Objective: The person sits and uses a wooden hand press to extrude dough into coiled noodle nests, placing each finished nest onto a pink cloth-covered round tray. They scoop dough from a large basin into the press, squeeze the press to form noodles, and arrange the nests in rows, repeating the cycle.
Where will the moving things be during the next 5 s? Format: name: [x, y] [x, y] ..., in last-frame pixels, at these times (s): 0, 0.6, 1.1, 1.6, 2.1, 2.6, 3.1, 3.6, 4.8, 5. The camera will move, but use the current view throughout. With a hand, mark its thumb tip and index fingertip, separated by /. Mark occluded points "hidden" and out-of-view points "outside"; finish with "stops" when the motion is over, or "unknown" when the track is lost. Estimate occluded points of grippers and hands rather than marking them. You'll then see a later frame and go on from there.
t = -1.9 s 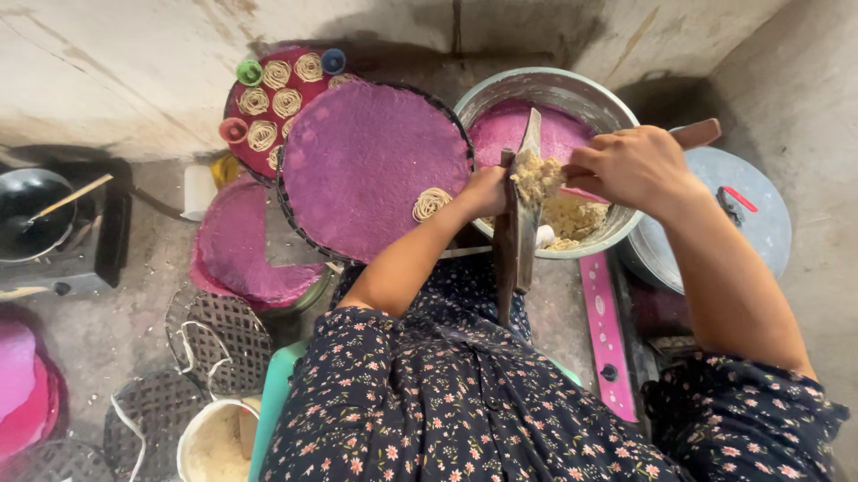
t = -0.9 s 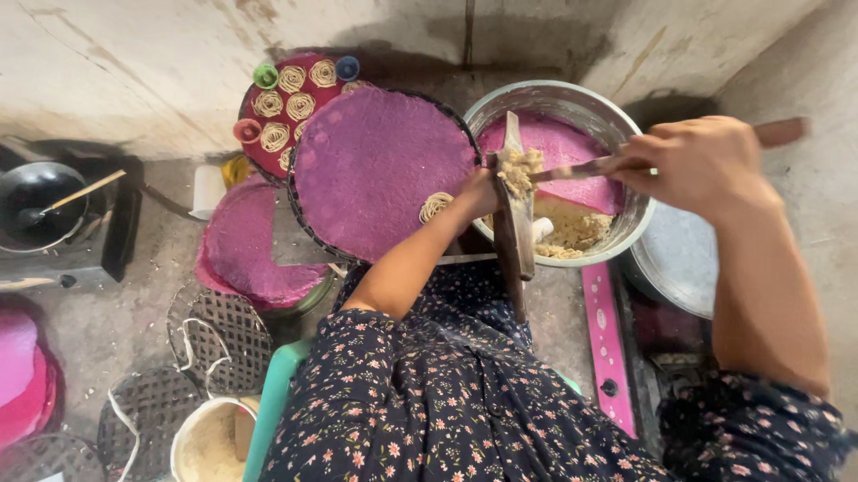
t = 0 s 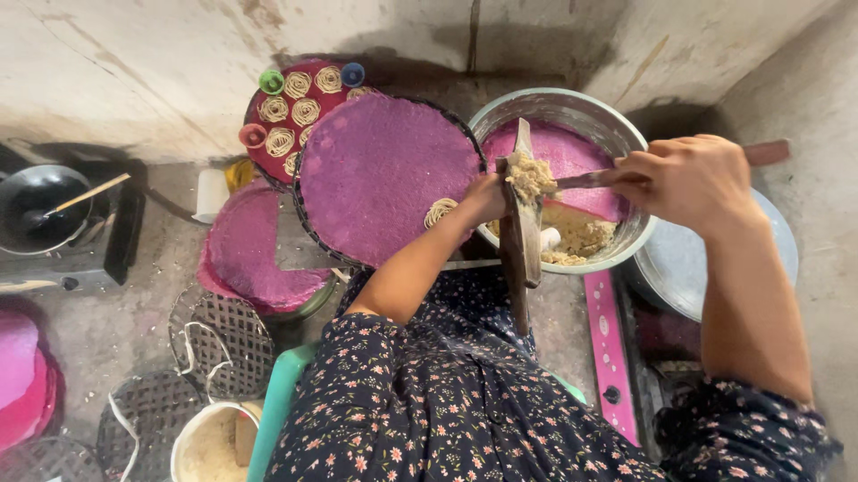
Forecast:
wooden press half with metal barrel: [527, 201] [529, 191] [531, 187] [538, 187] [483, 165] [457, 226] [476, 230] [476, 252] [749, 284] [776, 322]
wooden press half with white plunger: [517, 249] [525, 240] [528, 242] [529, 242] [522, 245] [606, 234] [550, 229] [521, 243] [799, 353] [832, 392]
long wooden spatula: [643, 171] [597, 224] [594, 231] [599, 228] [586, 250] [593, 254] [604, 260] stops
round tray covered with pink cloth: [390, 179] [390, 179] [390, 179] [390, 179] [390, 179] [390, 179] [390, 179] [390, 179] [545, 168] [598, 207]
left hand: [512, 193]/[511, 187] [518, 185]/[515, 182] [521, 189]/[512, 162] [520, 187]/[523, 189] [505, 156]/[511, 156] [480, 238]/[488, 183] [471, 258]/[475, 230] [488, 275]/[479, 246] [488, 220]/[491, 218] [541, 231]/[542, 226]
right hand: [615, 186]/[622, 174] [608, 240]/[616, 236] [585, 235]/[597, 224] [584, 226]/[600, 219] [595, 230]/[606, 215] [653, 261]/[571, 221] [533, 291]/[572, 224] [554, 319]/[523, 262] [795, 372]/[756, 298] [813, 409]/[790, 332]

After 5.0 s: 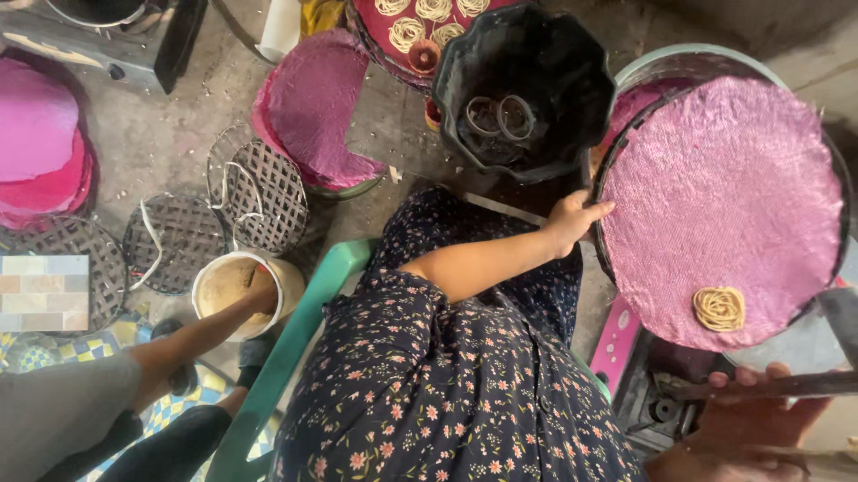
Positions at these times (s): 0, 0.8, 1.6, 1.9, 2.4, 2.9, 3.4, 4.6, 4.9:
wooden press half with metal barrel: [811, 386] [821, 363] [822, 360] [791, 323] [778, 303] [748, 284] [699, 222] [653, 207] [562, 229]
wooden press half with white plunger: [824, 463] hidden hidden [816, 394] [814, 379] [798, 350] [770, 274] [739, 223] [647, 219]
round tray covered with pink cloth: [721, 212] [712, 233] [624, 96] [537, 88] [535, 89] [535, 107] [538, 139] [566, 124] [546, 135]
left hand: [616, 201]/[618, 196] [605, 194]/[607, 193] [500, 114]/[506, 109] [445, 102]/[448, 99] [461, 140]/[479, 139] [465, 162]/[480, 155] [437, 177]/[456, 178] [467, 111]/[451, 107] [466, 85]/[557, 19]
right hand: [799, 469]/[816, 398] [793, 388]/[798, 366] [813, 380]/[823, 353] [775, 369]/[772, 335] [746, 404]/[745, 327] [732, 382]/[725, 304] [704, 350]/[671, 260] [716, 326]/[643, 250] [669, 318]/[587, 264]

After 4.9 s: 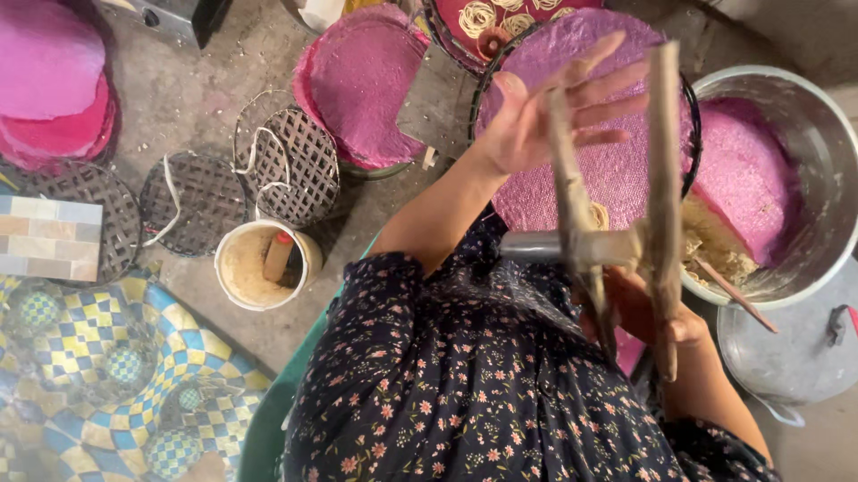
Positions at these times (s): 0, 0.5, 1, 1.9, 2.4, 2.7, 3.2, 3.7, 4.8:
wooden press half with metal barrel: [576, 234] [591, 180] [564, 197] [537, 193] [538, 197] [540, 193] [568, 173] [534, 139] [507, 139]
wooden press half with white plunger: [662, 234] [660, 176] [609, 186] [579, 205] [582, 215] [583, 214] [616, 189] [563, 127] [532, 132]
left hand: [508, 82]/[605, 26] outside/[634, 32] [501, 24]/[541, 48] [451, 15]/[491, 52] [558, 180]/[570, 173] [532, 182]/[538, 186] [547, 124]/[560, 97] outside outside
right hand: [672, 333]/[596, 272] [696, 251]/[620, 219] [633, 253]/[594, 246] [606, 283]/[595, 250] [602, 299]/[597, 258] [598, 294]/[597, 249] [619, 279]/[606, 249] [597, 191]/[583, 188] [561, 207]/[564, 180]

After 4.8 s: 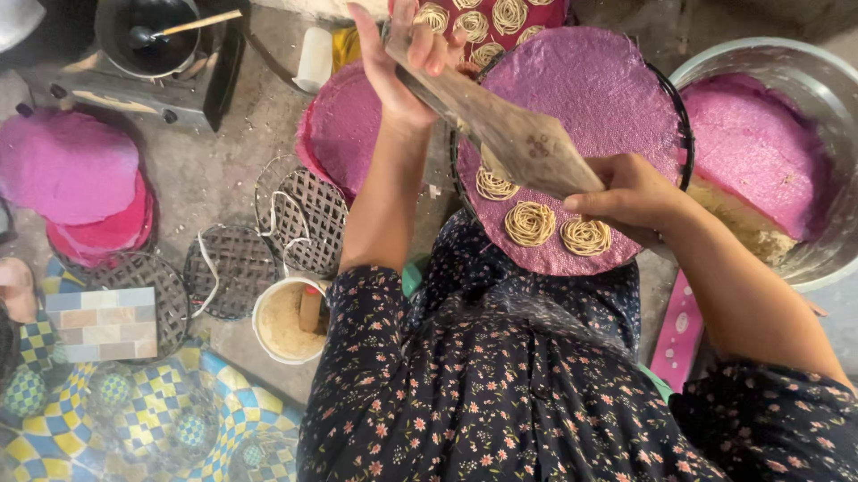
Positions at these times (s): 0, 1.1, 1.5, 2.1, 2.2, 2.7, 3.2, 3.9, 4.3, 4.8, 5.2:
wooden press half with metal barrel: [503, 154] [502, 171] [535, 140] [556, 159] [562, 165] [567, 174] [551, 161] [561, 168] [599, 154] [629, 138] [644, 228]
wooden press half with white plunger: [526, 142] [527, 165] [571, 141] [589, 155] [592, 165] [597, 169] [570, 151] [587, 165] [623, 150] [668, 115] [732, 179]
left hand: [353, 15]/outside [492, 167]/[497, 155] [484, 70]/[504, 68] [483, 26]/[539, 5] [489, 35]/[541, 15] [478, 26]/[542, 1] [440, 11]/outside [539, 155]/[538, 166] [559, 158]/[543, 158] [631, 144]/[620, 125] [644, 229]/[644, 204]
right hand: [572, 208]/[570, 180] [569, 230]/[567, 205] [604, 213]/[587, 198] [624, 199]/[612, 220] [630, 208]/[620, 232] [639, 221]/[632, 214] [607, 206]/[609, 181] [622, 222]/[608, 221] [646, 210]/[631, 203] [684, 153]/[683, 143] [704, 188]/[755, 132]

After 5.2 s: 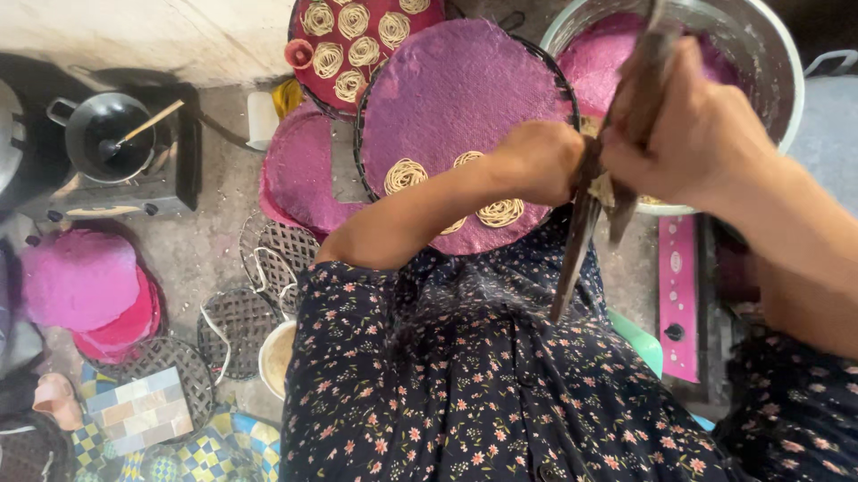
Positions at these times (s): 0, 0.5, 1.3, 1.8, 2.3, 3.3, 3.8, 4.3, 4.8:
wooden press half with metal barrel: [590, 187] [568, 129] [547, 111] [534, 141] [524, 139] [536, 128] [548, 128] [602, 130] [627, 114]
wooden press half with white plunger: [637, 120] [814, 103] [623, 157] [602, 171] [589, 170] [590, 172] [589, 179] [616, 185] [610, 164]
long wooden spatula: [714, 200] [714, 200] [808, 169] [716, 201] [713, 200] [681, 182] [689, 187] [812, 96] outside
left hand: [589, 189]/[583, 165] [582, 150]/[597, 129] [585, 136]/[594, 97] [566, 162]/[582, 126] [554, 167]/[567, 128] [562, 163]/[570, 122] [571, 162]/[578, 122] [597, 157]/[602, 121] [619, 122]/[608, 112]
right hand: [615, 137]/[641, 70] outside [748, 185]/[743, 188] [684, 211]/[685, 216] [667, 206]/[659, 204] [640, 184]/[637, 184] [645, 195]/[646, 189] [797, 133]/[785, 110] [711, 77]/[716, 76]

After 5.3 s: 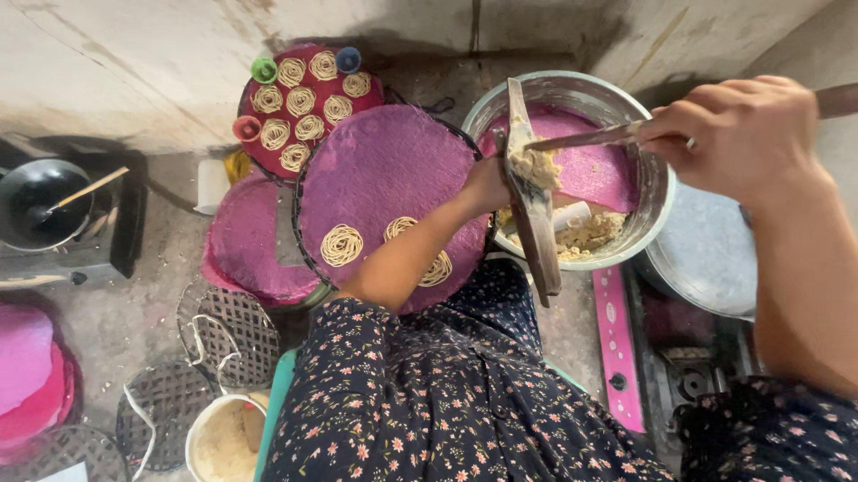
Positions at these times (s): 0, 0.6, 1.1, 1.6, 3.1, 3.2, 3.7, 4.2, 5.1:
wooden press half with metal barrel: [531, 182] [519, 174] [547, 190] [530, 169] [522, 171] [510, 165] [461, 150] [480, 192] [472, 205]
wooden press half with white plunger: [528, 225] [524, 225] [533, 230] [561, 230] [536, 248] [532, 245] [532, 239] [580, 187] [531, 190]
long wooden spatula: [677, 126] [688, 130] [654, 139] [588, 176] [588, 226] [595, 227] hidden hidden hidden
left hand: [518, 188]/[515, 178] [520, 178]/[514, 165] [541, 197]/[533, 182] [537, 169]/[532, 144] [514, 174]/[514, 172] [508, 171]/[509, 164] [490, 189]/[500, 153] [479, 210]/[486, 179] [433, 137]/[474, 101]
right hand: [655, 133]/[663, 134] [678, 136]/[694, 125] [593, 171]/[592, 167] [601, 195]/[603, 198] [592, 237]/[600, 230] [613, 232]/[619, 225] [593, 223]/[530, 223] [564, 218]/[580, 160] [571, 266]/[506, 240]

